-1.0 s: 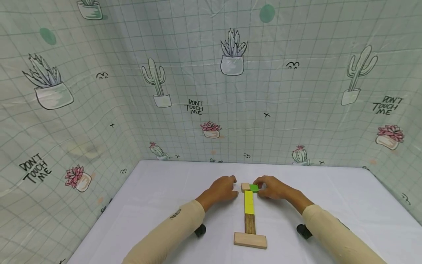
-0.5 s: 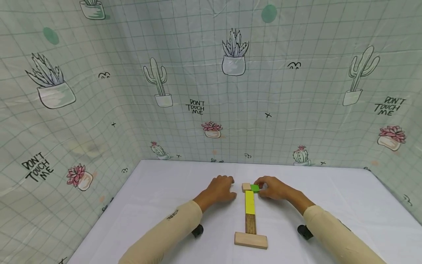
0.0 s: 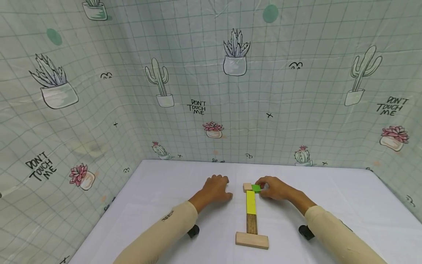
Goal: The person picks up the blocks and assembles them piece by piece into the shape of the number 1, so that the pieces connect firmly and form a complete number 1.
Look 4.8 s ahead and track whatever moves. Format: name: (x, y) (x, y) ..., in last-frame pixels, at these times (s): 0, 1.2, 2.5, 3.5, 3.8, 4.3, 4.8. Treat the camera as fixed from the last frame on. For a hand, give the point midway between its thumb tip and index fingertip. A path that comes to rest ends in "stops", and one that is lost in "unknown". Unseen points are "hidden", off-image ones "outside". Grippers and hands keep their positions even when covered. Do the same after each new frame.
left hand: (231, 188) (219, 194) (219, 195) (220, 194) (221, 193) (223, 192) (227, 192)

